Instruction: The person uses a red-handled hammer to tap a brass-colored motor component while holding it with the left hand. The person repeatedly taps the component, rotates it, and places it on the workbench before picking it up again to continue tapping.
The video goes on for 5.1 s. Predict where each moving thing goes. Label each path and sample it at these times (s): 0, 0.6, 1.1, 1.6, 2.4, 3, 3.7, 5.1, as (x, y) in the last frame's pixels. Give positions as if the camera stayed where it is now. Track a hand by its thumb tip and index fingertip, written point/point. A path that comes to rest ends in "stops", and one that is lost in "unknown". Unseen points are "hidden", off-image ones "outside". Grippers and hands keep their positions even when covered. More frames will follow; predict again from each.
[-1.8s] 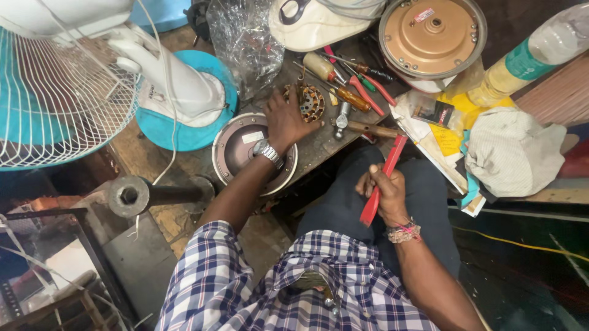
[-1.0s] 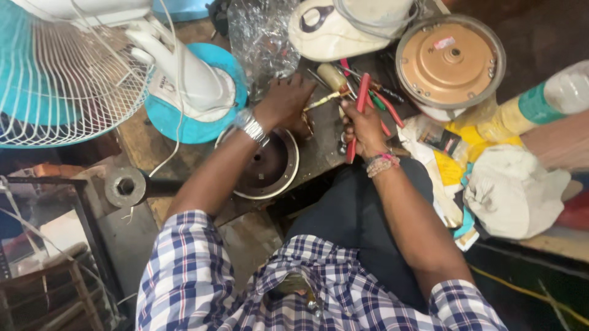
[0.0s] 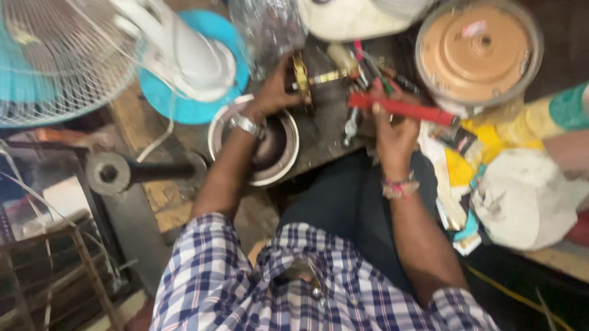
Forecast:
red-handled hammer tool: (403, 109) (372, 83) (365, 82) (358, 83) (372, 89) (354, 83) (357, 89) (376, 88)
right hand: (377, 105)/(390, 97) (345, 80)/(359, 71) (340, 77)/(349, 69) (334, 80)/(346, 73) (346, 85)/(358, 78) (333, 84)/(339, 77) (330, 81)/(336, 74) (347, 80)/(354, 75)

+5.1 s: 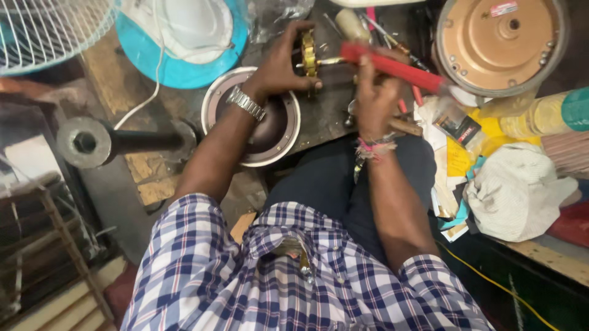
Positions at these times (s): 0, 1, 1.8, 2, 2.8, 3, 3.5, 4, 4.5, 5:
red-handled hammer tool: (394, 68) (396, 69) (323, 68) (317, 69) (387, 68) (365, 72) (384, 70) (375, 62) (367, 63) (375, 65)
left hand: (320, 85)/(312, 22) (311, 84)/(303, 26) (308, 70)/(299, 23) (308, 72)/(300, 23) (317, 79)/(299, 20) (313, 82)/(302, 23) (312, 82)/(304, 20) (317, 81)/(307, 14) (312, 83)/(302, 21) (311, 87)/(300, 22)
right hand: (363, 56)/(370, 51) (362, 67)/(371, 60) (317, 90)/(319, 64) (313, 92)/(315, 71) (365, 71)/(371, 55) (350, 78)/(352, 66) (359, 68)/(376, 57) (350, 57)/(366, 43) (348, 58)/(363, 49) (350, 60)/(359, 51)

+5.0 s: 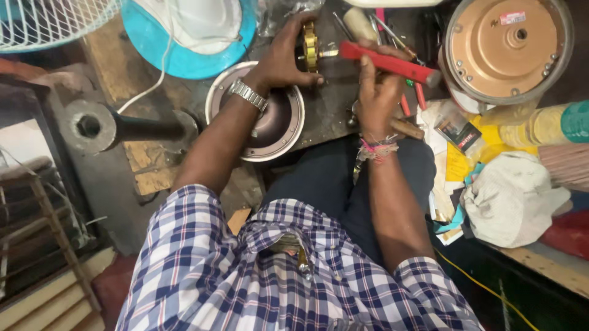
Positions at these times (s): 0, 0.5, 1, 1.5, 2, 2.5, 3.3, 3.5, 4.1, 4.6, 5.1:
red-handled hammer tool: (388, 63) (387, 66) (386, 70) (366, 65) (390, 64) (372, 62) (409, 80) (376, 70) (363, 67) (393, 72) (383, 70)
right hand: (363, 58)/(373, 49) (365, 60)/(378, 50) (362, 61)/(374, 51) (357, 63)/(366, 55) (363, 60)/(370, 51) (355, 56)/(362, 46) (373, 67)/(387, 57) (360, 62)/(368, 52) (349, 60)/(355, 50) (370, 67)/(379, 56) (364, 64)/(371, 53)

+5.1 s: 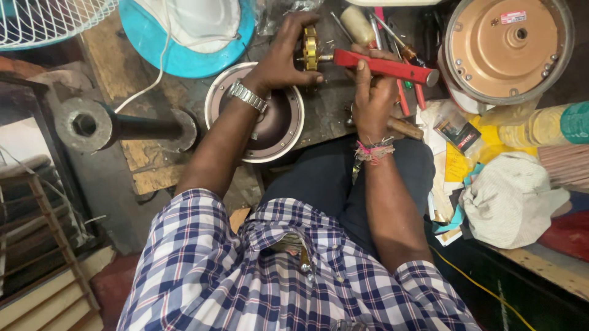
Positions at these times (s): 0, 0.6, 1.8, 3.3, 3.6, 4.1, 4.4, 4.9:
red-handled hammer tool: (385, 67) (399, 75) (377, 62) (369, 64) (392, 77) (389, 67) (366, 64) (401, 72)
right hand: (365, 60)/(372, 49) (362, 64)/(369, 50) (349, 57)/(354, 46) (354, 60)/(358, 50) (371, 67)/(380, 54) (371, 61)/(377, 50) (351, 62)/(353, 50) (365, 62)/(371, 51)

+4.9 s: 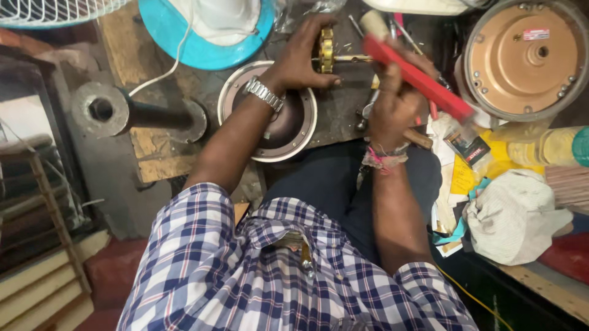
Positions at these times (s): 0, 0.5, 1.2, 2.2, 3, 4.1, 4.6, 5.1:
red-handled hammer tool: (418, 79) (401, 77) (436, 75) (409, 70) (386, 63) (357, 79) (368, 87) (368, 87)
left hand: (334, 82)/(331, 20) (336, 87)/(336, 28) (332, 85)/(330, 22) (333, 88)/(335, 25) (332, 85)/(329, 24) (329, 73)/(328, 16) (326, 73)/(331, 14) (324, 73)/(332, 14)
right hand: (382, 67)/(389, 56) (381, 71)/(390, 58) (393, 65)/(400, 54) (383, 62)/(390, 51) (370, 63)/(380, 54) (359, 74)/(364, 61) (333, 63)/(336, 51) (345, 64)/(349, 55)

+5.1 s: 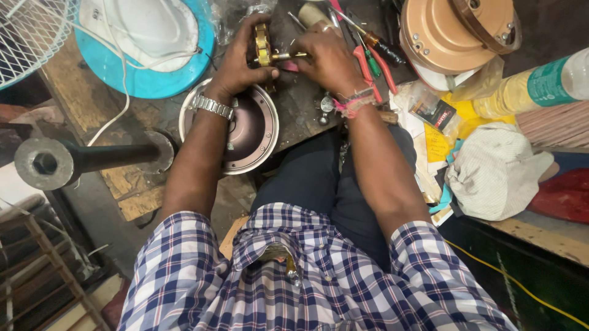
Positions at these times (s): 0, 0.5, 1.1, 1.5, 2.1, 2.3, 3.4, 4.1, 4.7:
red-handled hammer tool: (293, 66) (293, 66) (293, 66) (293, 66) (293, 66) (293, 66) (326, 58) (339, 61) (347, 57)
brass-colored motor stator with shaft: (263, 52) (269, 56) (281, 62) (280, 65) (279, 65) (280, 64) (282, 58) (274, 62) (283, 47)
grey metal ring: (485, 15) (478, 27) (462, 23) (486, 28) (456, 18) stops
left hand: (275, 79)/(266, 19) (284, 77)/(266, 23) (293, 69)/(274, 34) (288, 68)/(270, 37) (271, 49)/(265, 40) (269, 48)/(264, 40) (285, 27)/(275, 20) (270, 34)/(270, 29) (289, 58)/(277, 30)
right hand: (294, 64)/(294, 54) (468, 40)/(473, 26) (453, 59)/(460, 41) (477, 50)/(484, 37) (368, 104)/(372, 81) (357, 106)/(361, 77) (312, 56)/(323, 46) (320, 71)/(333, 56) (325, 64)/(341, 51)

